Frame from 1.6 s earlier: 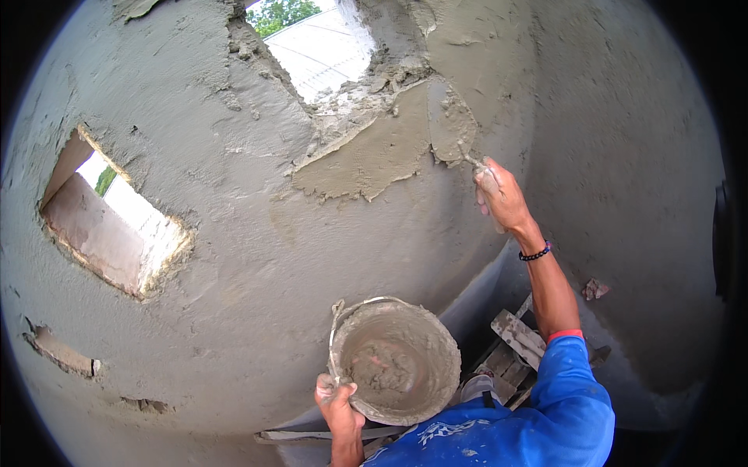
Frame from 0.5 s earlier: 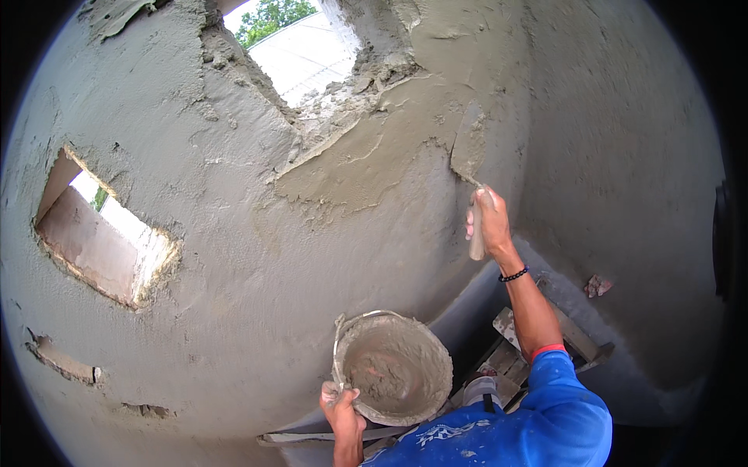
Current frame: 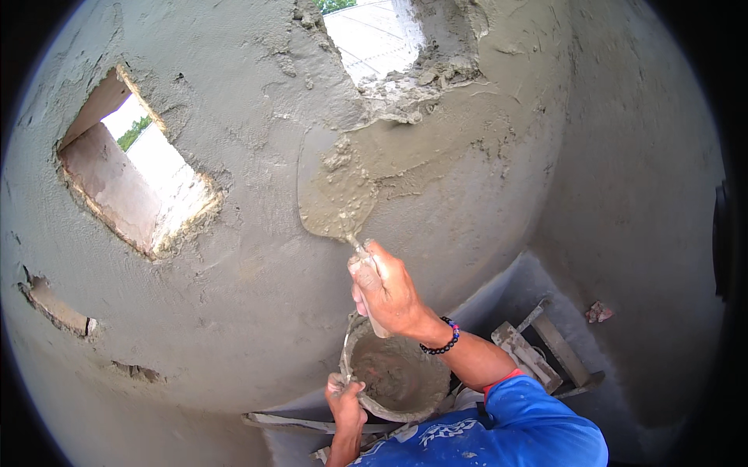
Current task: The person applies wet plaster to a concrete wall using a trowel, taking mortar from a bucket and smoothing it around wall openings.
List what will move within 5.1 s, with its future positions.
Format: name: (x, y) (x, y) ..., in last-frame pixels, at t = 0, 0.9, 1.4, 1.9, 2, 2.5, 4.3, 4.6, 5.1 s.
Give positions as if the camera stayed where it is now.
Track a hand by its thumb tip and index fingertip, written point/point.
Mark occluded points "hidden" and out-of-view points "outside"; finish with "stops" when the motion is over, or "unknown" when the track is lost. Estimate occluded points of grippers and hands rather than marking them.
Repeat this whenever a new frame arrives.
mortar-coated plastic bucket: (397, 371) (394, 370) (393, 373) (396, 373) (397, 374) (397, 375) (301, 444) (291, 455) (279, 459)
wooden-handled trowel: (349, 228) (462, 177) (491, 182) (461, 186) (427, 187) (443, 192) (329, 394) (304, 410) (330, 425)
left hand: (361, 383)/(349, 380) (357, 384)/(345, 382) (353, 389)/(341, 385) (359, 387)/(346, 386) (360, 390)/(348, 388) (371, 389)/(359, 386) (294, 461)/(283, 466) outside outside
right hand: (354, 265)/(363, 273) (470, 193)/(454, 207) (490, 203)/(488, 216) (474, 199)/(453, 212) (443, 205)/(425, 222) (455, 232)/(464, 237) (371, 382)/(352, 380) (340, 384)/(321, 386) (351, 393)/(331, 400)

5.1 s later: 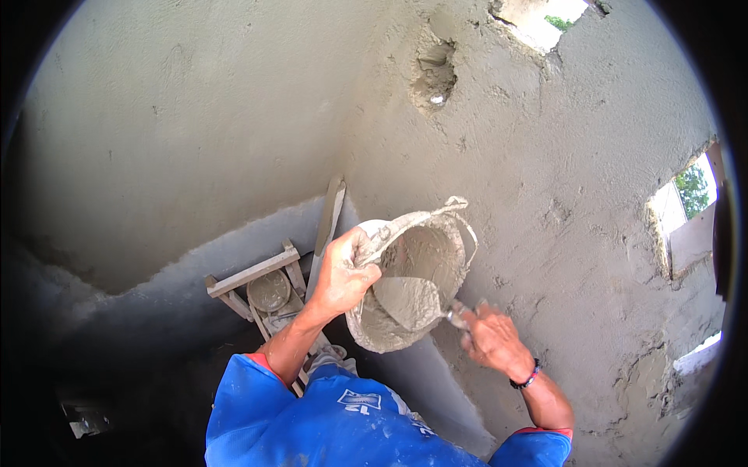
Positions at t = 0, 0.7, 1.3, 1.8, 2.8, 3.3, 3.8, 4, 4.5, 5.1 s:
mortar-coated plastic bucket: (407, 278) (392, 239) (391, 209) (368, 172) (355, 180) (352, 187) stops
wooden-handled trowel: (427, 308) (395, 282) (398, 229) (463, 151) (494, 85) (537, 108) (490, 20) (510, 27) (450, 95) (462, 33)
left hand: (378, 266)/(366, 256) (374, 247)/(366, 236) (353, 207)/(344, 200) (331, 178)/(318, 171) (320, 184)/(309, 178) (319, 190)/(308, 184) (326, 191)/(316, 183) (326, 188)/(317, 180) (330, 190)/(321, 183) (335, 188)/(327, 183)
right hand: (473, 334)/(461, 311) (430, 306)/(425, 292) (408, 275)/(412, 260) (460, 205)/(466, 177) (519, 106)/(503, 106) (547, 136)/(534, 127) (501, 17)/(505, 27) (529, 25)/(529, 35) (457, 108)/(468, 112) (463, 15)/(476, 28)

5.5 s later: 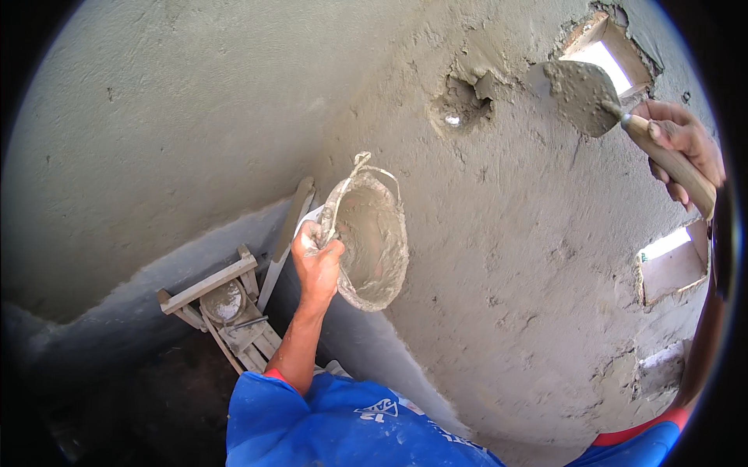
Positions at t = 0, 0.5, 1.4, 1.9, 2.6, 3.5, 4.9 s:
mortar-coated plastic bucket: (363, 242) (362, 246) (367, 249) (380, 255) (391, 266) (404, 249) (381, 180)
wooden-handled trowel: (614, 114) (499, 67) (456, 228) (408, 238) (403, 252) (392, 269) (454, 192)
left hand: (337, 243)/(330, 234) (334, 251)/(327, 242) (329, 252)/(320, 243) (343, 252)/(335, 240) (360, 256)/(352, 247) (383, 242)/(374, 229) (333, 179)/(321, 170)
right hand: (645, 124)/(625, 121) (531, 78)/(540, 78) (487, 282)/(488, 260) (447, 272)/(444, 260) (425, 284)/(424, 273) (439, 290)/(429, 276) (458, 254)/(454, 213)

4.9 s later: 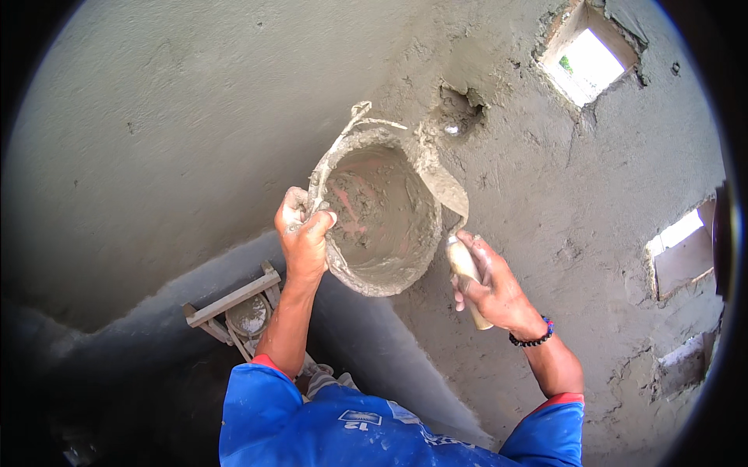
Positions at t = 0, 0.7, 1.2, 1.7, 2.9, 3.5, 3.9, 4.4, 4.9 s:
mortar-coated plastic bucket: (376, 210) (374, 216) (372, 216) (373, 215) (344, 219) (350, 228) stops
wooden-handled trowel: (452, 216) (492, 130) (520, 148) (493, 220) (455, 196) (456, 166) (487, 139) (502, 107) (542, 116)
left hand: (329, 212)/(316, 205) (335, 219)/(325, 210) (334, 204)/(322, 197) (333, 196)/(322, 192) (299, 222)/(288, 215) (306, 230)/(297, 221) (306, 229)/(296, 222) (311, 230)/(301, 220) (309, 223)/(301, 220)
right hand: (457, 280)/(454, 237) (511, 139)/(500, 139) (559, 160)/(534, 158) (497, 263)/(489, 225) (440, 238)/(455, 207) (442, 193)/(458, 168) (480, 145)/(477, 142) (516, 97)/(512, 99) (580, 117)/(548, 118)

